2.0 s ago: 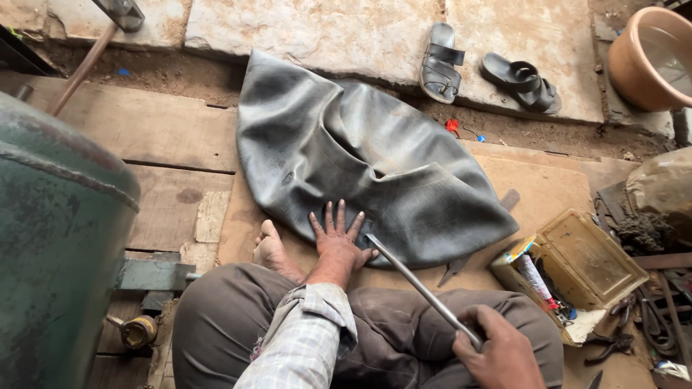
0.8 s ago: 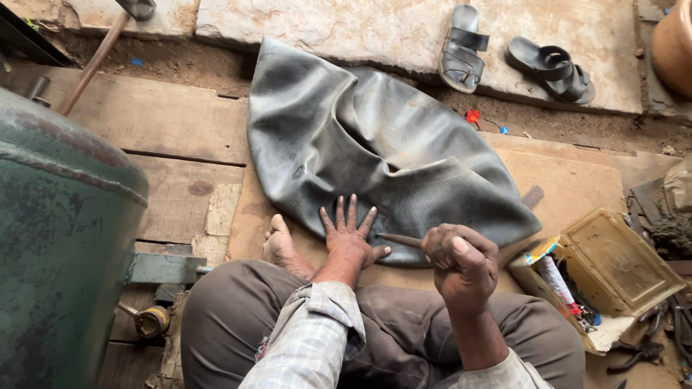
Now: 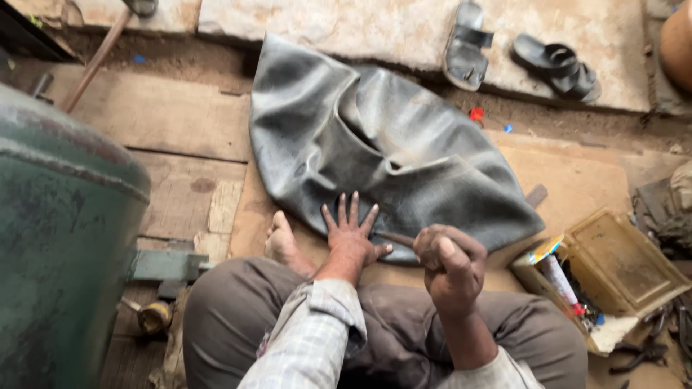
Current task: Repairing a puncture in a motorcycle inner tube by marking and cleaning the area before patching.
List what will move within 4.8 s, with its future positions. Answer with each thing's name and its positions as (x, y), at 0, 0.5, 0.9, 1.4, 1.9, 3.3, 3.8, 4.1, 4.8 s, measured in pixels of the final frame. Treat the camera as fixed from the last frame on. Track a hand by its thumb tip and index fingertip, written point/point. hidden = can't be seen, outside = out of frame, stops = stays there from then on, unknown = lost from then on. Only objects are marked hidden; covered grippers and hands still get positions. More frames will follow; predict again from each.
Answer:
long metal rod with flat tip: (412, 242) (411, 234) (423, 236) (425, 236) (430, 234) (417, 245) (415, 246) (422, 244) (428, 244)
right hand: (444, 242)/(439, 264) (450, 239)/(447, 262) (459, 239)/(452, 260) (473, 239)/(464, 261) (481, 245)/(469, 268) (445, 248)/(439, 269) (438, 243)/(434, 265) (455, 243)/(448, 265) (464, 240)/(456, 264)

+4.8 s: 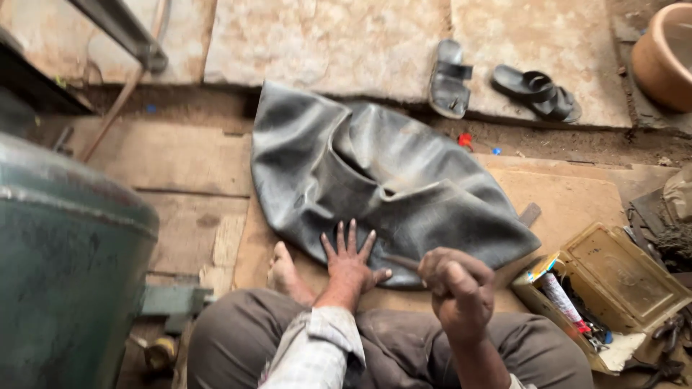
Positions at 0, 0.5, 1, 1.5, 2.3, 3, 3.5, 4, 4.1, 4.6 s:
long metal rod with flat tip: (419, 267) (422, 249) (418, 248) (413, 250) (411, 249) (413, 249) (407, 250) (407, 246) (415, 244) (415, 246)
right hand: (452, 262)/(447, 286) (459, 215)/(449, 234) (457, 235)/(447, 256) (447, 238)/(440, 256) (441, 242)/(436, 259) (444, 247)/(437, 263) (441, 244)/(434, 260) (445, 242)/(437, 258) (454, 244)/(445, 261) (453, 245)/(440, 262)

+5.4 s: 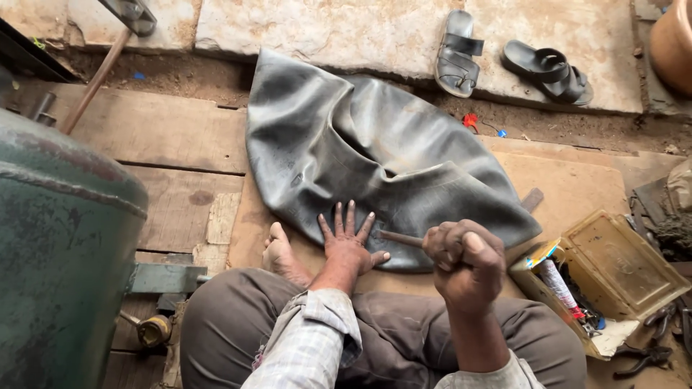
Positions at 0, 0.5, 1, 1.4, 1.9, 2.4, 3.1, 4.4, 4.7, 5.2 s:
right hand: (469, 239)/(459, 257) (456, 236)/(447, 254) (454, 234)/(444, 254) (455, 234)/(445, 254) (455, 234)/(447, 252) (457, 234)/(448, 253) (462, 235)/(453, 254) (465, 246)/(456, 262) stops

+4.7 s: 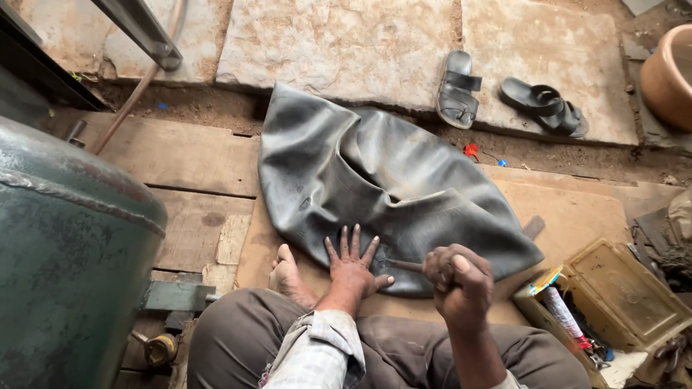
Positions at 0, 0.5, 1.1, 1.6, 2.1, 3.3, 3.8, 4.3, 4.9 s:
black rubber inner tube: (385, 194) (385, 194) (385, 194) (385, 194) (385, 194) (385, 194) (399, 200) (396, 200) (337, 168)
left hand: (393, 280)/(376, 236) (394, 279)/(377, 235) (394, 279)/(378, 234) (394, 276)/(377, 233) (395, 277)/(378, 233) (369, 294)/(373, 243) (376, 264)/(374, 253) (375, 258)/(378, 257) (203, 185)/(202, 164)
right hand: (462, 260)/(453, 278) (466, 261)/(457, 278) (453, 259)/(447, 276) (457, 258)/(448, 276) (469, 253)/(459, 271) (541, 295)/(532, 301) (532, 351)/(528, 352) (602, 374)/(608, 379) (525, 252)/(507, 249)

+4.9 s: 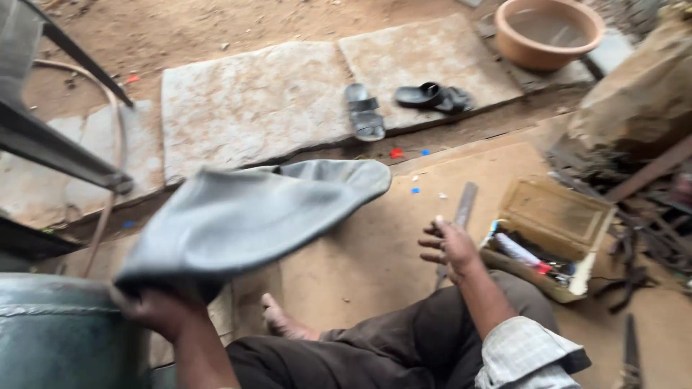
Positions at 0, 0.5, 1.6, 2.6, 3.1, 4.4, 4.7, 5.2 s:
black rubber inner tube: (259, 218) (284, 239) (299, 236) (321, 272) (324, 253) (311, 244) (305, 140) (365, 271)
left hand: (140, 276)/(134, 259) (176, 280)/(172, 267) (301, 289)/(284, 267) (218, 266)/(216, 275) (306, 276)/(292, 257) (140, 207)/(163, 201) outside (309, 337)/(328, 328)
right hand: (440, 220)/(431, 225) (389, 257)/(390, 258) (379, 268)/(375, 260) (396, 291)/(403, 257) (327, 336)/(337, 278) (467, 271)/(468, 244) (516, 154)/(515, 146) (512, 213)/(509, 208)

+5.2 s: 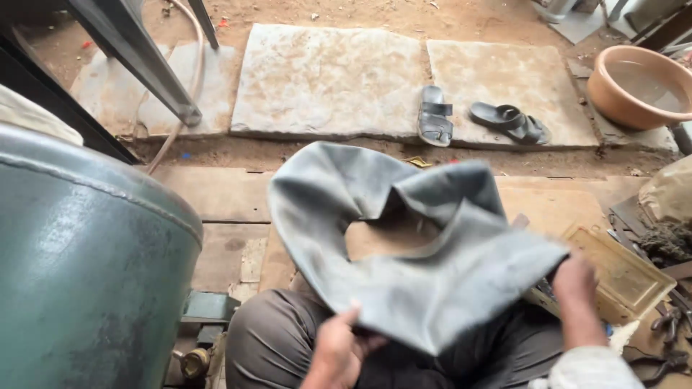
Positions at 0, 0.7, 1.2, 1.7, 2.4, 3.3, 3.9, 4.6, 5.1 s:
black rubber inner tube: (405, 259) (391, 259) (390, 255) (408, 212) (380, 248) (376, 254) (416, 201) (375, 223) (374, 230)
left hand: (349, 300)/(365, 298) (356, 318)/(366, 319) (339, 293)/(354, 298) (244, 250)/(246, 208) (317, 259)/(301, 238) (303, 248)/(295, 249) (224, 125)/(226, 103) (336, 245)/(323, 213) (310, 217)/(301, 215)
right hand: (568, 247)/(566, 241) (534, 263)/(536, 256) (528, 269)/(533, 254) (629, 251)/(616, 250) (490, 261)/(499, 252) (411, 282)/(420, 269) (627, 202)/(615, 193) (445, 271)/(444, 247) (463, 248)/(451, 239)

